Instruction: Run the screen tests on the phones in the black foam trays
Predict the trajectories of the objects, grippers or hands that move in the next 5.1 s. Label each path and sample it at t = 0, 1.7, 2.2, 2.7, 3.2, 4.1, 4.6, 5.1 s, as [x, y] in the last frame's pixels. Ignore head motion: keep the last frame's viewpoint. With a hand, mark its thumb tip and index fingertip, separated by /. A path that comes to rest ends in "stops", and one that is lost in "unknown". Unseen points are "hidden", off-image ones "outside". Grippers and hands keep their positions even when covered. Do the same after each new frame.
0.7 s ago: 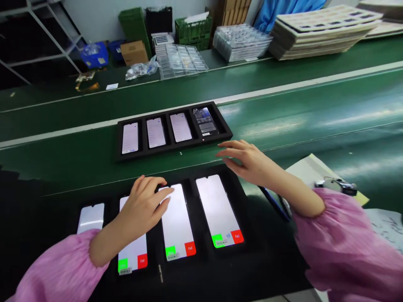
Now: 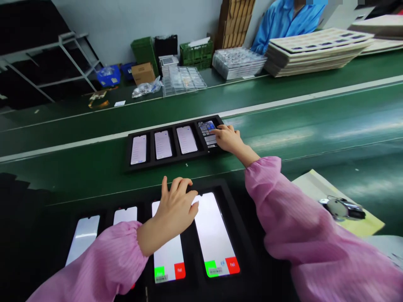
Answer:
clear screen film with blue writing: [213, 235] [213, 235] [207, 240] [200, 245] [202, 242] [207, 190] [206, 210] [208, 228]
clear screen film with barcode label: [167, 247] [167, 247] [167, 247] [167, 247] [167, 247] [167, 247] [167, 247] [150, 281]
right hand: [211, 140]/[213, 132] [222, 129]/[224, 123] [234, 122]/[227, 121] [236, 266]/[216, 262] [227, 235]/[210, 233] [216, 191]/[220, 191] [218, 210]/[221, 211] outside

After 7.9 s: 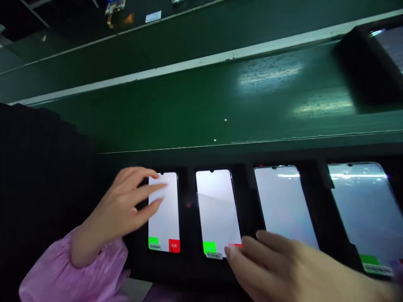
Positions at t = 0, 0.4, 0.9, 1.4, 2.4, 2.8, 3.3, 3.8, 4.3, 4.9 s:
clear screen film with barcode label: [219, 222] [216, 165] [213, 194] hidden hidden hidden [215, 212] stops
clear screen film with barcode label: [164, 213] [164, 213] [164, 213] [137, 236] [168, 153] [164, 165] [155, 175] [147, 241] [163, 223] [163, 223]
left hand: [157, 192]/[164, 187] [156, 179]/[153, 171] [150, 244]/[155, 243] [103, 237]/[113, 238] [127, 182]/[131, 174] [141, 223]/[145, 211] [135, 259]/[138, 252] [141, 271]/[128, 262] [153, 262]/[149, 245] [198, 233]/[183, 204]
right hand: [242, 260]/[237, 263] [229, 168]/[238, 166] [230, 211]/[234, 209] unknown

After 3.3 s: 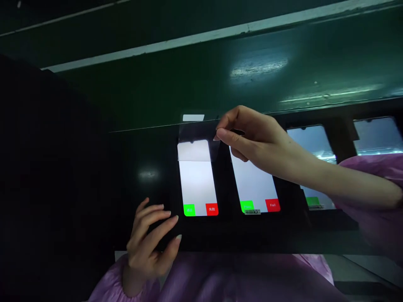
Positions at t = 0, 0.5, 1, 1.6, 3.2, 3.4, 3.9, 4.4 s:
clear screen film with barcode label: [198, 137] [199, 202] [221, 182] stops
left hand: [174, 230]/[179, 221] [182, 240]/[168, 232] [190, 232]/[188, 213] [238, 196]/[223, 169] [244, 200]/[238, 174] [251, 211]/[254, 186] [191, 233]/[192, 213] [233, 180]/[225, 162]
right hand: [215, 132]/[223, 133] [225, 198]/[212, 190] [360, 240]/[329, 217] [360, 190]/[334, 168] unknown

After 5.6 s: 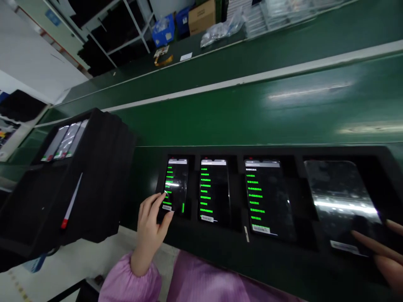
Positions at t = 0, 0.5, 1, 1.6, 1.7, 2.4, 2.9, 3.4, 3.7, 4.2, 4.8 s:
left hand: [167, 210]/[165, 195] [169, 211]/[171, 199] [170, 213]/[171, 201] [171, 212]/[171, 199] [171, 212]/[170, 199] [170, 211]/[171, 200] [187, 206]/[185, 190] [206, 217]/[204, 199] [209, 221]/[207, 202] [213, 222]/[211, 205] [206, 222]/[210, 207]

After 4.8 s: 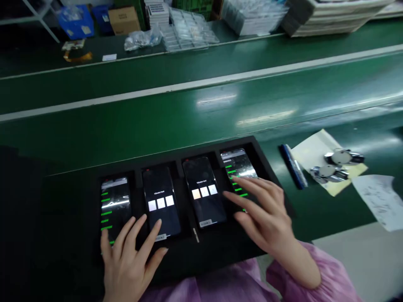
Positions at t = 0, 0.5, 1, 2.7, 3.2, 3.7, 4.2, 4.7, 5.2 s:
black foam tray with four phones: [183, 200] [183, 200] [183, 200] [183, 190] [181, 184] [192, 198] [184, 191] [188, 200] [188, 200]
left hand: [159, 240]/[160, 222] [158, 239]/[160, 222] [145, 238]/[129, 217] [94, 161]/[103, 157] [95, 163]/[102, 158] [97, 164]/[101, 162] [86, 163]/[96, 163] [137, 240]/[139, 225] [137, 229]/[132, 218]
right hand: [232, 206]/[223, 194] [270, 216]/[251, 203] [220, 233]/[212, 214] unknown

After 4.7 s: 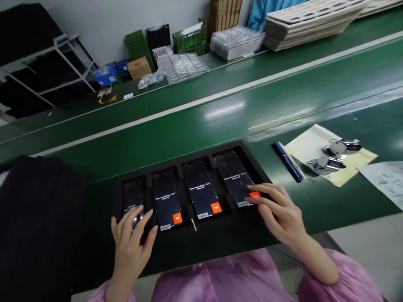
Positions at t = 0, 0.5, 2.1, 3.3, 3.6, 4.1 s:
left hand: [150, 224]/[150, 212] [149, 217]/[145, 206] [156, 233]/[157, 221] [124, 194]/[126, 188] [157, 189]/[157, 180] [126, 205]/[123, 193]
right hand: [261, 199]/[248, 200] [264, 206]/[247, 199] [216, 207]/[210, 203] [226, 169]/[226, 159] [195, 177]/[193, 168] [226, 171]/[224, 166]

